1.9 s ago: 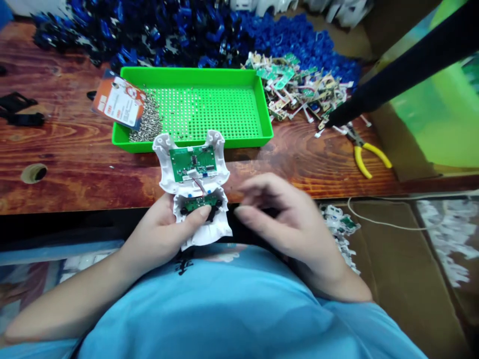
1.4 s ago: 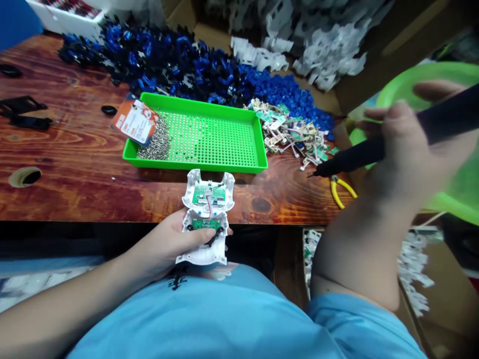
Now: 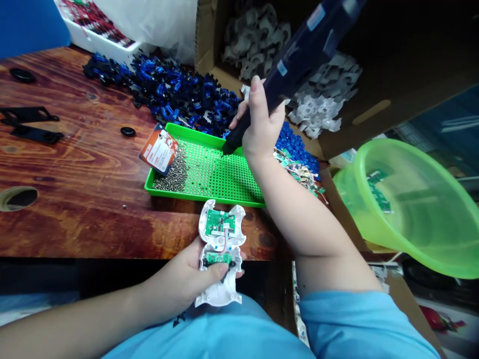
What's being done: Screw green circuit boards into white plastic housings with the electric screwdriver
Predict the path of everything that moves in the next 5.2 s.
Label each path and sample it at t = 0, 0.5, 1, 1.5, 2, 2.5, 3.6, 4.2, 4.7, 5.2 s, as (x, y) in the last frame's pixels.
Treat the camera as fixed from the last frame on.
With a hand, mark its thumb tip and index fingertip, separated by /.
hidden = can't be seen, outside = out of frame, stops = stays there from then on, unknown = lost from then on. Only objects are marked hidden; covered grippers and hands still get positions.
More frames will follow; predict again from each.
white plastic housing with green circuit boards: (221, 249) (218, 247) (218, 249) (219, 250) (219, 249) (217, 248) (213, 248) (228, 250) (237, 244) (239, 247)
dark blue electric screwdriver: (292, 68) (369, 83) (291, 68) (293, 71) (296, 72) (363, 96) (374, 173) (412, 160) (425, 142) (436, 157)
left hand: (236, 262)/(235, 245) (238, 264)/(231, 246) (238, 263)/(230, 244) (236, 266)/(232, 245) (235, 266)/(230, 245) (237, 266)/(230, 250) (232, 263)/(231, 253) (242, 251)/(223, 218) (239, 241)/(217, 206) (270, 209)/(266, 195)
right hand: (262, 74)/(244, 80) (357, 66)/(318, 84) (262, 72)/(263, 82) (262, 77)/(258, 92) (262, 81)/(258, 93) (370, 66)/(334, 94) (423, 165)/(338, 170) (429, 153)/(379, 158) (413, 144)/(372, 146) (474, 154)/(411, 150)

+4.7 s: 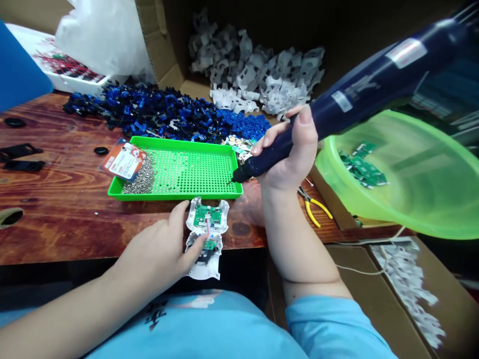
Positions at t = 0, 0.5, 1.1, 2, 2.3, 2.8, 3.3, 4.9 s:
dark blue electric screwdriver: (344, 104) (357, 116) (348, 128) (342, 136) (337, 140) (331, 145) (305, 145) (334, 189)
left hand: (205, 232)/(188, 203) (229, 197)/(229, 185) (230, 196)/(229, 194) (229, 198)/(222, 201) (228, 199)/(217, 202) (217, 202)/(204, 195) unknown
right hand: (304, 108)/(286, 118) (350, 103)/(310, 113) (357, 108)/(317, 116) (379, 103)/(317, 118) (403, 78)/(323, 123) (332, 105)/(307, 131) (294, 129)/(274, 140) unknown

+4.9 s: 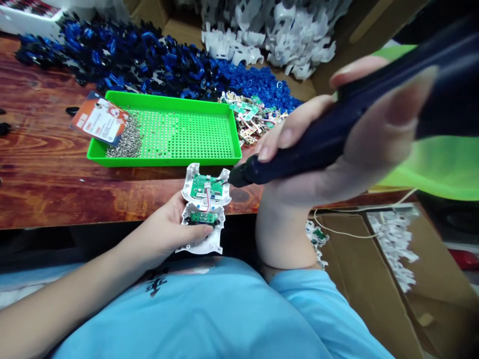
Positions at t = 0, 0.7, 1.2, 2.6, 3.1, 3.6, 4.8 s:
dark blue electric screwdriver: (367, 115) (325, 91) (318, 95) outside outside hidden (277, 58)
left hand: (219, 227)/(210, 196) (215, 221)/(215, 206) (214, 219)/(215, 200) (206, 221)/(212, 199) (207, 215)/(212, 198) (211, 216)/(215, 196) (207, 220)/(213, 198)

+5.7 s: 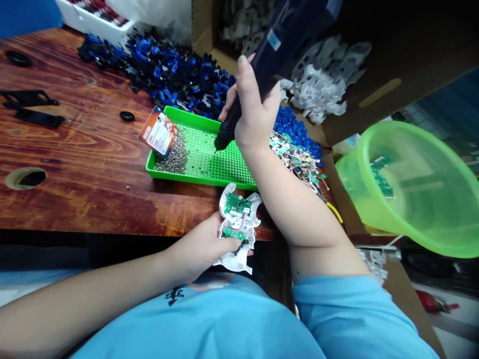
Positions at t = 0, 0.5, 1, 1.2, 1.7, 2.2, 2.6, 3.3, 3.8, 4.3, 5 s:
dark blue electric screwdriver: (269, 60) (353, 100) hidden (395, 237) (389, 253) (297, 116) (261, 62) (276, 63) (362, 125) (342, 136) (344, 105)

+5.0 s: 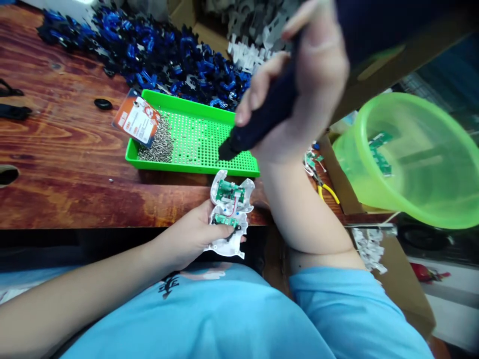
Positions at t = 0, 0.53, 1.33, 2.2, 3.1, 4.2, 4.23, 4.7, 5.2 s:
dark blue electric screwdriver: (326, 55) (250, 47) hidden (350, 185) hidden (239, 47) (245, 47) (291, 112) (356, 205)
left hand: (241, 232)/(242, 212) (239, 237)/(242, 213) (238, 242)/(243, 213) (239, 240)/(245, 211) (237, 239)/(243, 212) (236, 243)/(242, 214) (235, 243)/(242, 213) (237, 241)/(239, 202) (244, 234)/(241, 197)
right hand: (235, 80)/(253, 89) (201, 12)/(215, 70) unknown

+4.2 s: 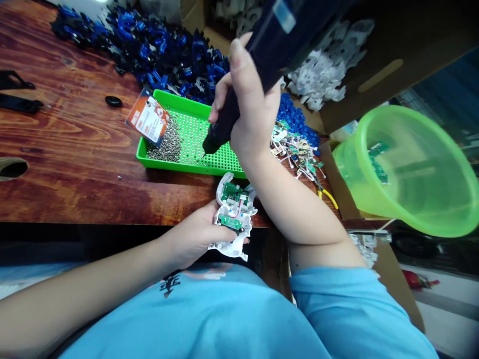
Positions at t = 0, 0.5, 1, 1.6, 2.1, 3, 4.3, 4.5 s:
white plastic housing with green circuit boards: (234, 216) (234, 214) (235, 215) (237, 218) (238, 224) (242, 231) (244, 229) (244, 235)
dark blue electric screwdriver: (263, 55) (306, 119) (366, 210) (401, 234) (422, 205) (444, 150) stops
left hand: (242, 243)/(248, 214) (243, 241)/(245, 203) (251, 235)/(247, 198) (245, 238)/(241, 201) (251, 245)/(243, 211) (250, 253)/(245, 212) (233, 251)/(239, 235) (226, 253)/(240, 241)

